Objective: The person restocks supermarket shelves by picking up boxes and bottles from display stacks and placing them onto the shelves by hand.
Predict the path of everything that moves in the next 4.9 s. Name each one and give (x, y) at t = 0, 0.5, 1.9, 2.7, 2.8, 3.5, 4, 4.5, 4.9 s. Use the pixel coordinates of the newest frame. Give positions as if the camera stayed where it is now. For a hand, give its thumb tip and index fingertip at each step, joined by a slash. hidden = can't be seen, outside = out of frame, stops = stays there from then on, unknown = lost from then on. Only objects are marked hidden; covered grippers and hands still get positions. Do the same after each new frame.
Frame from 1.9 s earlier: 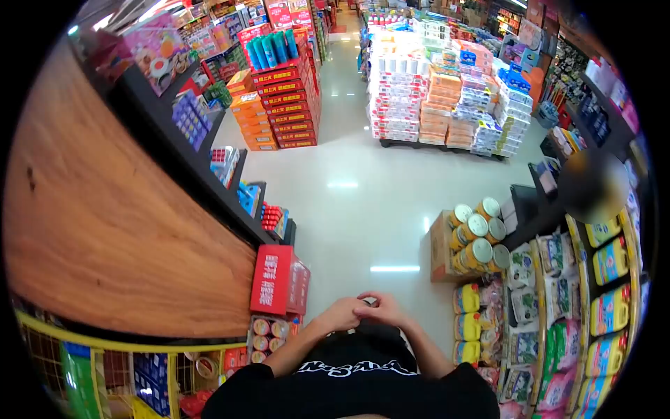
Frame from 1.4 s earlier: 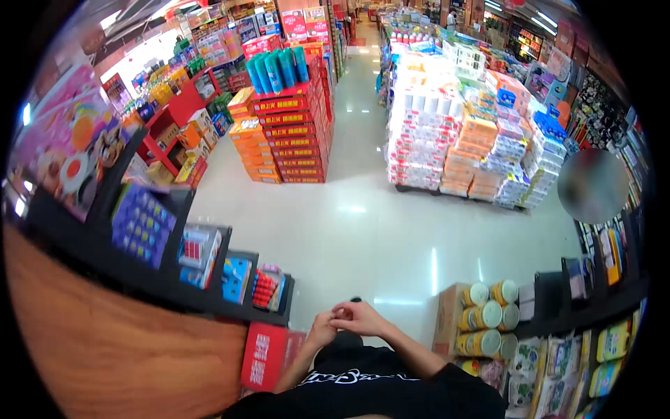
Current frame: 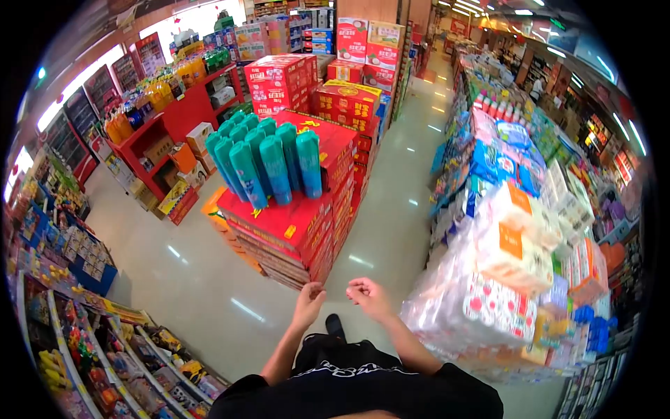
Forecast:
teal and blue spray can: (310, 164) (310, 164) outside hidden hidden hidden hidden hidden hidden
left hand: (324, 292)/(320, 283) (326, 180)/(301, 167) outside unknown
right hand: (348, 290)/(349, 284) (339, 163)/(334, 161) outside unknown

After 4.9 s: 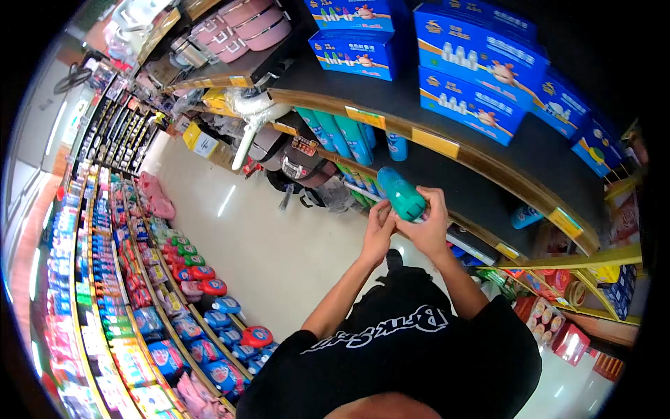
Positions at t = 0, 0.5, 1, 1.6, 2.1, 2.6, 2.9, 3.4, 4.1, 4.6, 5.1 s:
teal and blue spray can: (400, 194) (384, 157) (372, 148) (378, 148) stops
left hand: (394, 215)/(388, 203) (372, 171)/(373, 163) (358, 205)/(369, 196) (411, 318)/(421, 316) (460, 397)/(457, 398) outside outside unknown
right hand: (399, 215)/(419, 191) (365, 152)/(383, 136) (359, 133)/(379, 124) (409, 306)/(421, 303) (477, 406)/(488, 402) outside unknown

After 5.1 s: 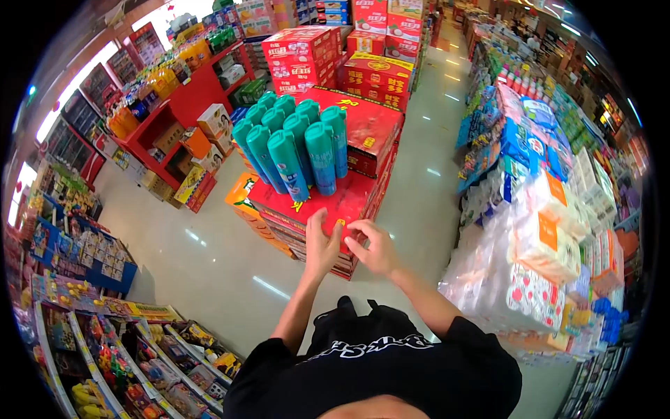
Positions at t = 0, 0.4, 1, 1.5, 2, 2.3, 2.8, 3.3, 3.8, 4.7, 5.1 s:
teal and blue spray can: (321, 159) (320, 154) (333, 205) (303, 390) outside outside outside hidden hidden hidden hidden
left hand: (339, 226)/(326, 212) (331, 147)/(316, 130) (346, 186)/(324, 199) (311, 417)/outside outside outside outside unknown
right hand: (349, 241)/(350, 228) (341, 163)/(343, 143) (350, 214)/(341, 167) outside/(293, 418) outside unknown

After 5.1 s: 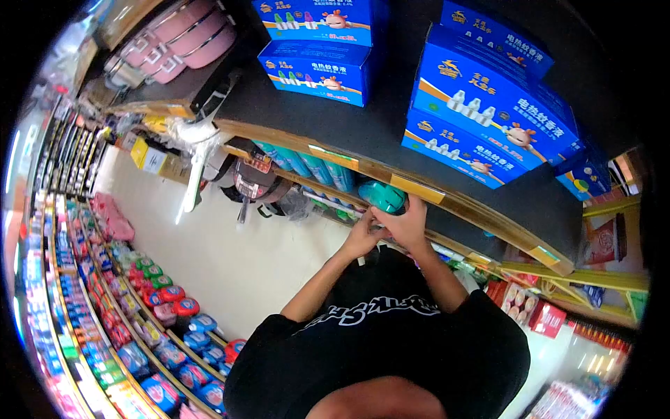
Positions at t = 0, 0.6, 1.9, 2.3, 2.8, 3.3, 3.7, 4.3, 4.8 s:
teal and blue spray can: (381, 197) (352, 182) hidden hidden hidden hidden hidden hidden hidden
left hand: (388, 230)/(384, 206) (358, 249)/(363, 224) (474, 374)/(474, 373) (518, 393)/(517, 392) (544, 404)/(543, 403) (572, 390)/(571, 389) (590, 384)/(590, 383) unknown
right hand: (376, 208)/(392, 184) (347, 172)/(368, 159) (494, 354)/(502, 347) (541, 381)/(535, 379) (561, 393)/(550, 394) (587, 381)/(577, 385) (601, 379)/(595, 380) unknown

